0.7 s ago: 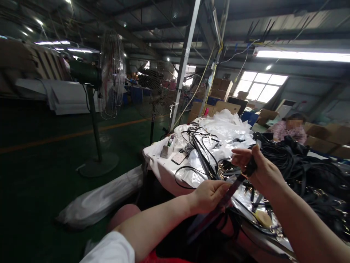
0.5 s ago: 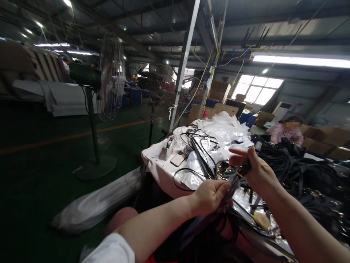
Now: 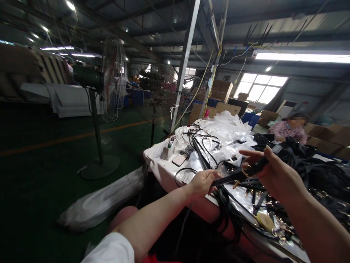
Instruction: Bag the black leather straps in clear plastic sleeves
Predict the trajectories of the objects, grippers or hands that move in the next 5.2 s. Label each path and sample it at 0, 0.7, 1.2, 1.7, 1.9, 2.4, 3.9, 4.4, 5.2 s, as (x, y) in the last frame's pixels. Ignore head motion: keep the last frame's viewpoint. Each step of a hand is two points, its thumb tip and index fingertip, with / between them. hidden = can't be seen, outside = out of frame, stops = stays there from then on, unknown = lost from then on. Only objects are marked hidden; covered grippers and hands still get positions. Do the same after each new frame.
black leather strap with gold clasps: (241, 175) (241, 171) (240, 175) (242, 170) (241, 169) (241, 171) (245, 171) (254, 184) (263, 197)
clear plastic sleeve: (189, 212) (193, 214) (194, 216) (217, 195) (218, 193) (223, 188) (199, 213) (206, 215) (220, 242)
left hand: (218, 170)/(223, 179) (223, 172)/(231, 185) (222, 172)/(233, 181) (223, 173)/(225, 190) (224, 175)/(226, 191) (223, 173)/(227, 186) (232, 195)/(227, 196) (226, 188)/(226, 197) (240, 223)/(239, 227)
right hand: (265, 147)/(243, 152) (256, 150)/(239, 147) (253, 155)/(238, 155) (233, 174)/(225, 172) (229, 176)/(227, 176) (250, 155)/(239, 153) (253, 154)/(240, 161) (264, 171)/(252, 179) (261, 181)/(254, 190)

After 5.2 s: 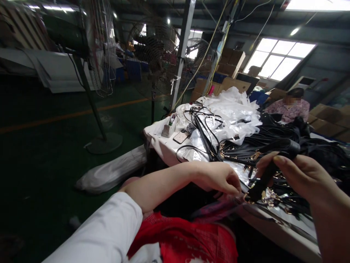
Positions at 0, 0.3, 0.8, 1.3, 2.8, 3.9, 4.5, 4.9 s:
black leather strap with gold clasps: (269, 174) (272, 171) (263, 163) (256, 165) (252, 165) (293, 118) (253, 173) (225, 189)
clear plastic sleeve: (218, 210) (216, 192) (209, 197) (209, 201) (216, 197) (260, 168) (246, 200) (225, 189)
left hand: (239, 196)/(237, 198) (241, 179)/(239, 182) (241, 201)/(238, 187) (241, 201)/(239, 187) (233, 168)/(234, 170) (289, 116)/(285, 119) (259, 138)/(252, 139) (204, 154)/(203, 156)
right hand: (272, 158)/(259, 167) (272, 153)/(261, 166) (277, 143)/(262, 153) (266, 151)/(255, 156) (255, 154)/(243, 163) (313, 83)/(299, 85) (253, 152)/(231, 157) (242, 214)/(231, 215)

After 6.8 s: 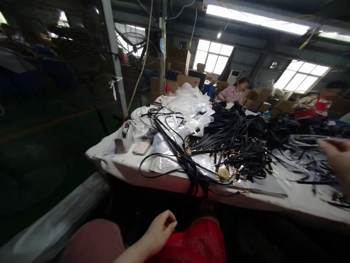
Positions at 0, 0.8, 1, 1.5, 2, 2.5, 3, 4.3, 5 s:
clear plastic sleeve: hidden hidden hidden hidden hidden (204, 164) (208, 165) (161, 203) (173, 202)
left hand: (177, 224)/(174, 225) (165, 229)/(164, 230) (164, 227)/(162, 229) (167, 224)/(165, 227) (166, 226)/(165, 228) (163, 228)/(162, 230) (168, 223)/(166, 224) unknown
right hand: (288, 148)/(285, 151) (195, 179)/(193, 177) (196, 181)/(196, 178) (223, 175)/(225, 171) (219, 170)/(220, 167) (211, 166)/(212, 169) (218, 163)/(219, 166) (201, 164)/(197, 165) (193, 178)/(188, 180)

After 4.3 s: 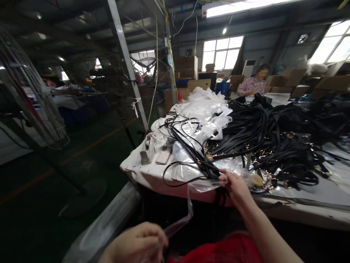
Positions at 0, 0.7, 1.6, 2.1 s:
clear plastic sleeve: (187, 213) (199, 212) (199, 233) (199, 233)
right hand: (224, 171)/(220, 172) (217, 186)/(213, 188) (204, 217)/(202, 215) (199, 223)/(201, 226)

